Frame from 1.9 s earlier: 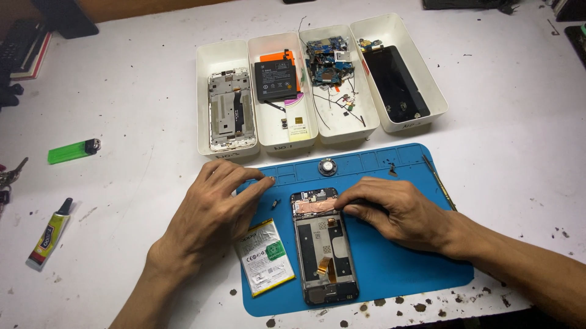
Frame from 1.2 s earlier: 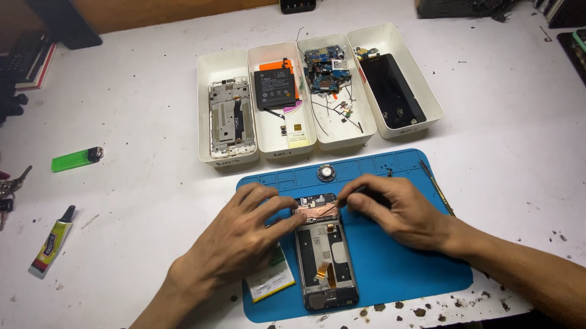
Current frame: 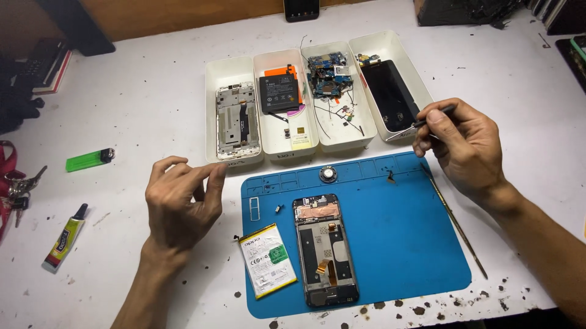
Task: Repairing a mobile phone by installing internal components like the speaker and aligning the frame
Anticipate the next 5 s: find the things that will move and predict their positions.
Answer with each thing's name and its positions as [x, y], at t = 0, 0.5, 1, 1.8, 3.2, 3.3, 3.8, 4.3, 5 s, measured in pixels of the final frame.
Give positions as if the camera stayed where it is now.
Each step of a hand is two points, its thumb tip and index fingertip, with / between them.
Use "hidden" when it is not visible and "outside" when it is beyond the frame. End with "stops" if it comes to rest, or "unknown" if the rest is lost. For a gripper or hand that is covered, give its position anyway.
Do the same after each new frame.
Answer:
small black precision screwdriver: [421, 123] [398, 133] [352, 201] [347, 201] [349, 279] [347, 276] [344, 278] [348, 276] [350, 274]
left hand: [221, 166]/[221, 173] [223, 168]/[224, 168] [240, 183]/[255, 179] [291, 235]/[312, 214] [288, 239]/[310, 214] [288, 234]/[310, 214] [252, 200]/[265, 188] [249, 198]/[267, 189] [244, 197]/[262, 191]
right hand: [430, 116]/[419, 120] [407, 140]/[393, 127] [366, 200]/[352, 201] [360, 209]/[344, 198] [363, 281]/[342, 277] [364, 280]/[343, 278] [360, 277]/[339, 275] [362, 279]/[344, 276] [363, 272]/[345, 271]

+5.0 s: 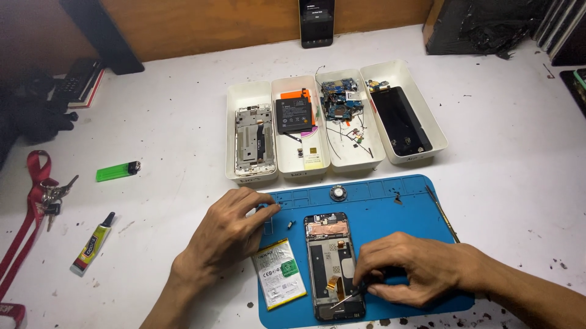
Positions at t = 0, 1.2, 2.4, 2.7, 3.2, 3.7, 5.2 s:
left hand: [260, 214]/[278, 209] [268, 218]/[280, 212] [273, 221]/[284, 214] [273, 221]/[284, 214] [274, 223]/[282, 214] [279, 224]/[286, 216] [278, 224]/[286, 217]

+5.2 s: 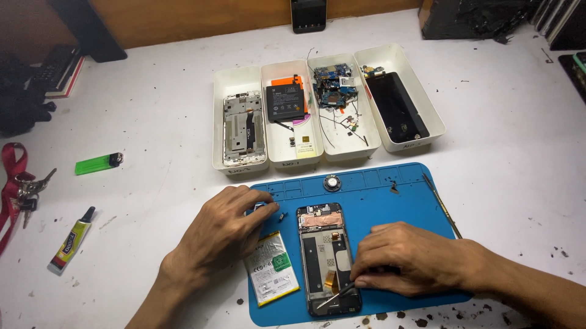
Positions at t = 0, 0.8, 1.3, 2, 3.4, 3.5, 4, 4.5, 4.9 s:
small black precision screwdriver: [346, 290] [359, 293] [359, 292] [358, 293] [356, 295] [358, 294] [357, 294] [352, 293] [350, 292]
left hand: [269, 215]/[277, 208] [274, 223]/[281, 211] [277, 225]/[285, 212] [273, 220]/[284, 212] [277, 225]/[284, 211] stops
right hand: [359, 283]/[351, 282] [370, 298]/[361, 295] [369, 294]/[362, 293] [371, 294]/[364, 293] [369, 297]/[366, 296] [370, 296]/[366, 295] [371, 297]/[360, 294] [368, 293]/[358, 294] [365, 292]/[357, 291]

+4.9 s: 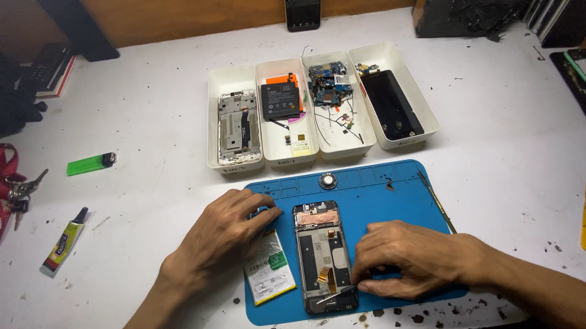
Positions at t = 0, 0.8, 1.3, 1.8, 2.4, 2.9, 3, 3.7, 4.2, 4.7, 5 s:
small black precision screwdriver: [347, 290] [349, 292] [348, 292] [381, 237] [332, 192] [285, 187] [284, 187] [282, 188] [311, 180] [331, 191] [331, 194]
left hand: [268, 223]/[278, 211] [267, 222]/[279, 211] [254, 212]/[267, 203] [220, 184]/[233, 176] [226, 185]/[242, 182] [220, 185]/[238, 184] [221, 185]/[238, 183] [223, 185]/[239, 184] [237, 202]/[262, 196] [268, 234]/[286, 211] [272, 234]/[292, 211]
right hand: [362, 289]/[354, 289] [364, 291]/[355, 292] [363, 292]/[355, 294] [388, 238]/[374, 239] [333, 196]/[322, 192] [284, 186]/[273, 181] [283, 187]/[272, 182] [283, 188]/[271, 182] [318, 180]/[306, 171] [339, 191]/[331, 181] [337, 193]/[329, 185]

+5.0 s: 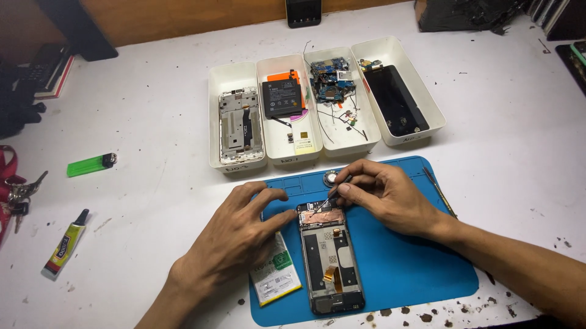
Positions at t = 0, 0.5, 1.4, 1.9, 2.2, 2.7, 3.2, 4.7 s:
small black precision screwdriver: [335, 192] [337, 187] [340, 187] [340, 187] [340, 188] [339, 188] [330, 199] [310, 199]
left hand: [276, 234]/[296, 210] [279, 239]/[302, 213] [289, 244]/[314, 217] [287, 244]/[315, 217] [290, 246]/[314, 218] [293, 236]/[315, 217] [297, 239]/[315, 217] [295, 232]/[310, 216]
right hand: [342, 191]/[333, 183] [346, 185]/[339, 177] [345, 186]/[339, 177] [344, 186]/[339, 178] [344, 187]/[339, 179] [343, 187]/[339, 178] [335, 207]/[325, 187] [318, 208]/[297, 185]

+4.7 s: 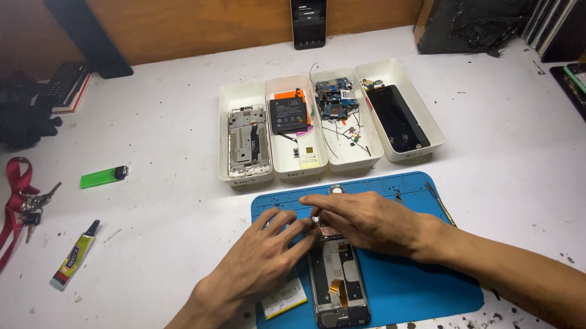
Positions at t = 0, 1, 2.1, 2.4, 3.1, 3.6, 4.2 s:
left hand: [301, 245]/[316, 230] [287, 233]/[296, 225] [280, 235]/[291, 224] [279, 236]/[291, 224] [278, 234]/[292, 223] [290, 247]/[312, 232] [292, 245]/[312, 234]
right hand: [324, 222]/[304, 198] [323, 221]/[308, 201] [322, 226]/[311, 209] stops

